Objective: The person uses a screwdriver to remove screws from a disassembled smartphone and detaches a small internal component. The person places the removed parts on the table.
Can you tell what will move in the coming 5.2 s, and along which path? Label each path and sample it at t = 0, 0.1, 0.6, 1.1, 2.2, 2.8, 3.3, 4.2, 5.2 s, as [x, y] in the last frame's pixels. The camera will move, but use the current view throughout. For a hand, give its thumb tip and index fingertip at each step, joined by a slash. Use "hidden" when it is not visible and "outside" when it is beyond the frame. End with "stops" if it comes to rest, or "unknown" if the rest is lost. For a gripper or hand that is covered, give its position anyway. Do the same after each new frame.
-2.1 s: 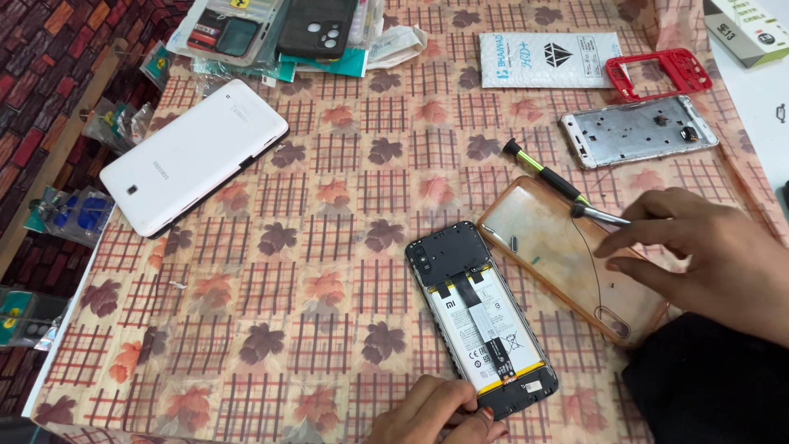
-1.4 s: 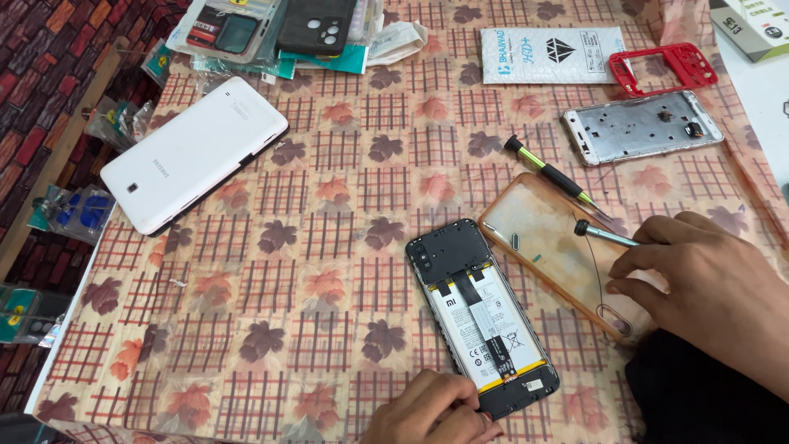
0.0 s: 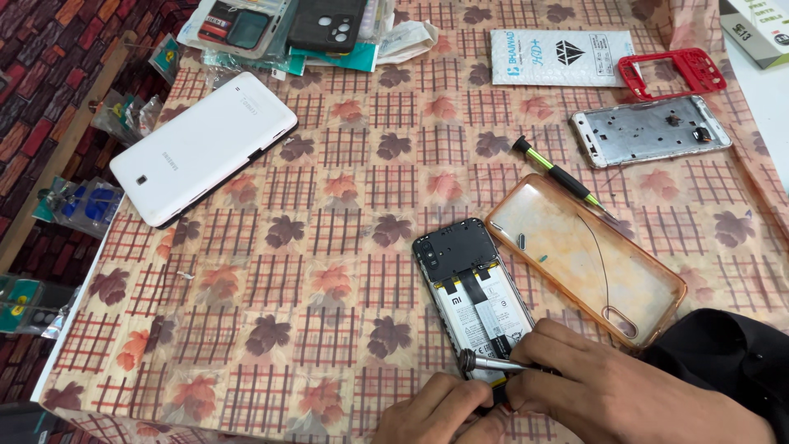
silver precision screwdriver: [503, 365] [504, 368] [507, 352] [560, 372] [567, 411] [661, 240] [570, 241] [539, 222] [540, 257]
orange-tinted clear phone case: [586, 260] [586, 260] [586, 260] [586, 260] [586, 260] [586, 260] [586, 260] [540, 232] [574, 315]
left hand: [491, 424]/[486, 423] [494, 424]/[488, 420] [495, 425]/[491, 419] [494, 420]/[490, 420] [491, 422]/[490, 420] [497, 421]/[506, 414] [506, 422]/[505, 411] [505, 413]/[501, 411] [495, 421]/[492, 419]
right hand: [539, 420]/[521, 403] [539, 421]/[523, 404] [542, 405]/[512, 387] [561, 397]/[592, 340] [541, 422]/[570, 383] [621, 299]/[599, 269] [578, 284]/[540, 244] [532, 264]/[526, 245] [536, 296]/[523, 273]

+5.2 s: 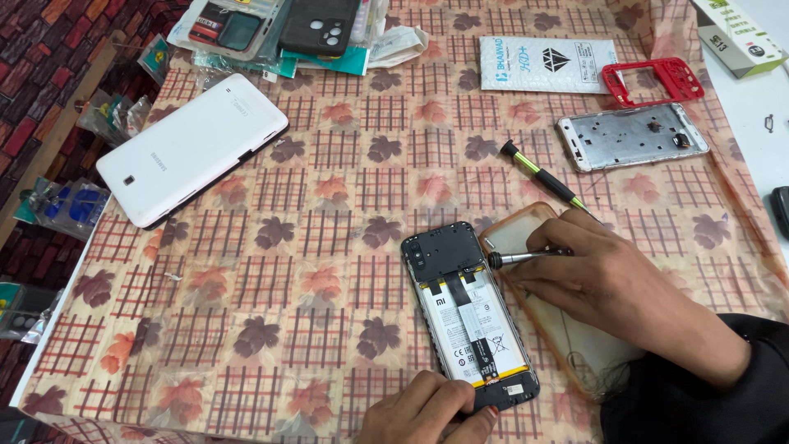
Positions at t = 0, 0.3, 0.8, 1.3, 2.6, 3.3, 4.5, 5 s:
silver precision screwdriver: [530, 257] [515, 257] [520, 262] [507, 347] [563, 390] hidden [530, 361] [531, 371]
orange-tinted clear phone case: [565, 308] [558, 322] [585, 287] stops
left hand: [486, 419]/[483, 418] [484, 416]/[482, 417] [468, 418]/[471, 411] [438, 403]/[439, 370] outside [494, 428]/[478, 430] [477, 419]/[483, 385] [491, 431]/[509, 413]
right hand: [526, 295]/[513, 273] [513, 295]/[509, 274] [556, 322]/[548, 308] [558, 405]/[535, 383] outside/[537, 422] [561, 438]/[548, 408] [548, 413]/[527, 393] [540, 415]/[523, 393]

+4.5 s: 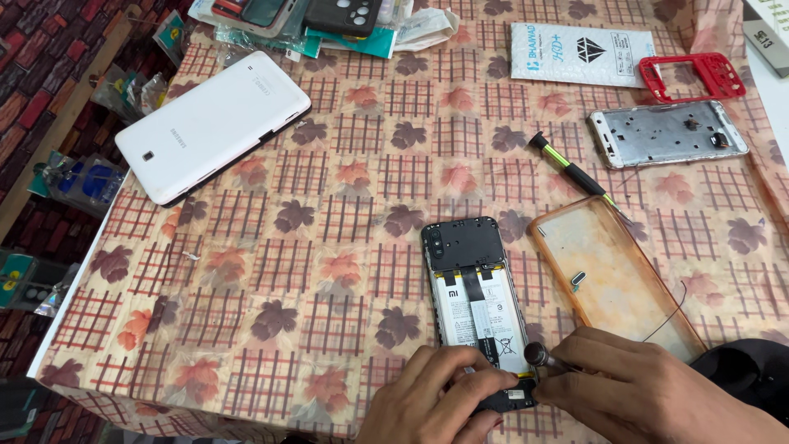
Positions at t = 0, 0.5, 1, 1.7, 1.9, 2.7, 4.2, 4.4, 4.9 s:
silver precision screwdriver: [552, 363] [554, 372] [556, 367] [552, 367] [551, 371] [577, 392] [655, 430] [647, 411] [611, 401]
left hand: [495, 418]/[503, 384] [509, 430]/[528, 414] [505, 434]/[525, 416] [503, 431]/[528, 415] [506, 430]/[528, 414] [507, 432]/[523, 412] [499, 435]/[485, 430] [496, 421]/[481, 412] [508, 415]/[491, 401]
right hand: [570, 416]/[548, 395] [562, 418]/[545, 394] [566, 420]/[546, 394] [561, 414]/[553, 395] [562, 410]/[556, 395] [607, 372]/[581, 355] [641, 422]/[579, 413] [657, 406]/[584, 407] [640, 371]/[574, 388]

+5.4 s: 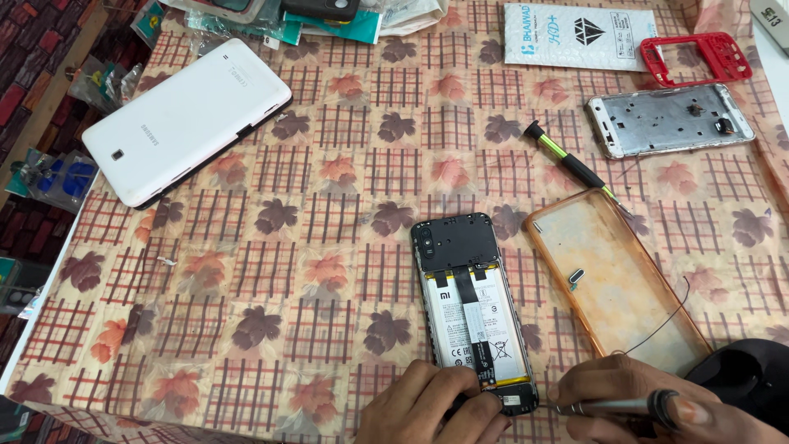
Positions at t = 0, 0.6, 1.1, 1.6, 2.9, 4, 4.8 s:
silver precision screwdriver: [613, 406] [613, 402] [609, 401] [609, 408] [568, 431] [590, 410] [611, 408]
right hand: [653, 373]/[580, 393] [660, 368]/[582, 389] [649, 371]/[580, 382] [651, 383]/[576, 392] [586, 429]/[571, 418] [619, 391]/[560, 387] [613, 424]/[648, 398]

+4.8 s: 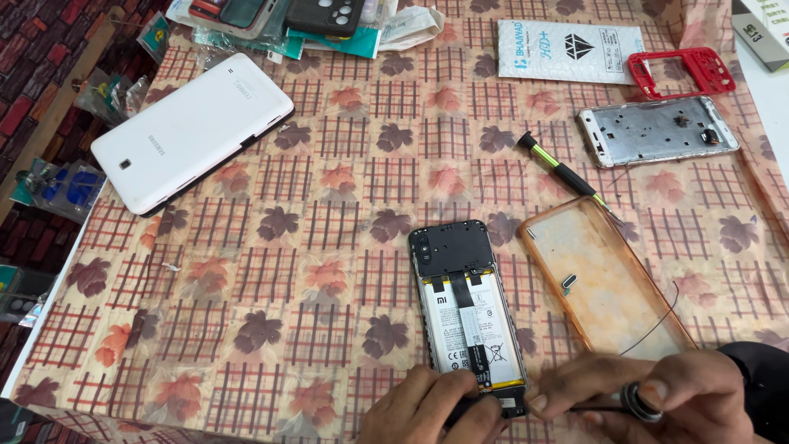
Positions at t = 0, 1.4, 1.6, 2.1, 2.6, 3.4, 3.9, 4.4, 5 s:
silver precision screwdriver: [600, 405] [596, 427] [601, 420] [601, 419] [604, 394] [589, 391] [587, 410] [583, 414] [588, 417]
left hand: [498, 430]/[484, 409] [498, 428]/[488, 406] [498, 432]/[488, 403] [497, 434]/[490, 397] [492, 427]/[490, 403] [496, 426]/[484, 404] outside/[485, 426] outside/[495, 426] outside/[483, 411]
right hand: [604, 421]/[635, 393] [703, 409]/[642, 403] [692, 422]/[603, 423] outside/[644, 433] [659, 386]/[605, 387] [643, 373]/[590, 378] [613, 402]/[590, 375] [620, 415]/[590, 393] [621, 426]/[595, 397]

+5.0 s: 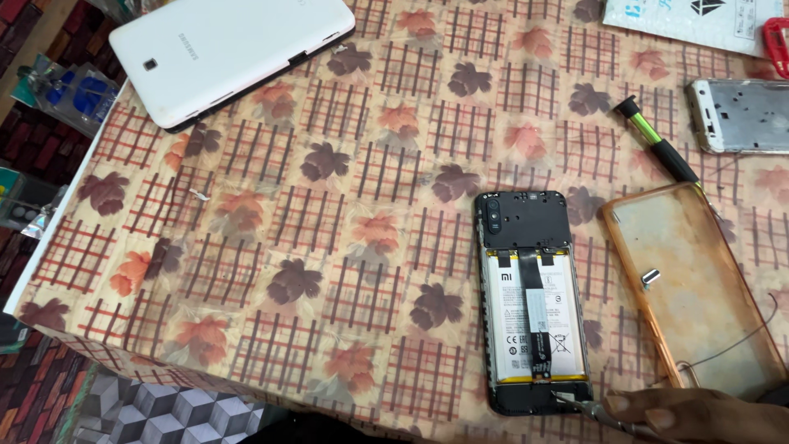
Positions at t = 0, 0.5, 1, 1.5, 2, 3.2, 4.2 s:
silver precision screwdriver: [631, 424] [661, 427] [677, 429] [673, 428] outside outside [758, 325]
left hand: outside/[532, 404] [532, 441]/[528, 385] [538, 442]/[529, 388] [537, 442]/[529, 384] outside/[528, 391] [532, 405]/[537, 378] [541, 404]/[541, 387]
right hand: [671, 441]/[642, 405] outside/[654, 407] [629, 397]/[624, 390] [620, 407]/[624, 402] [616, 429]/[620, 415] [780, 319]/outside [727, 340]/outside

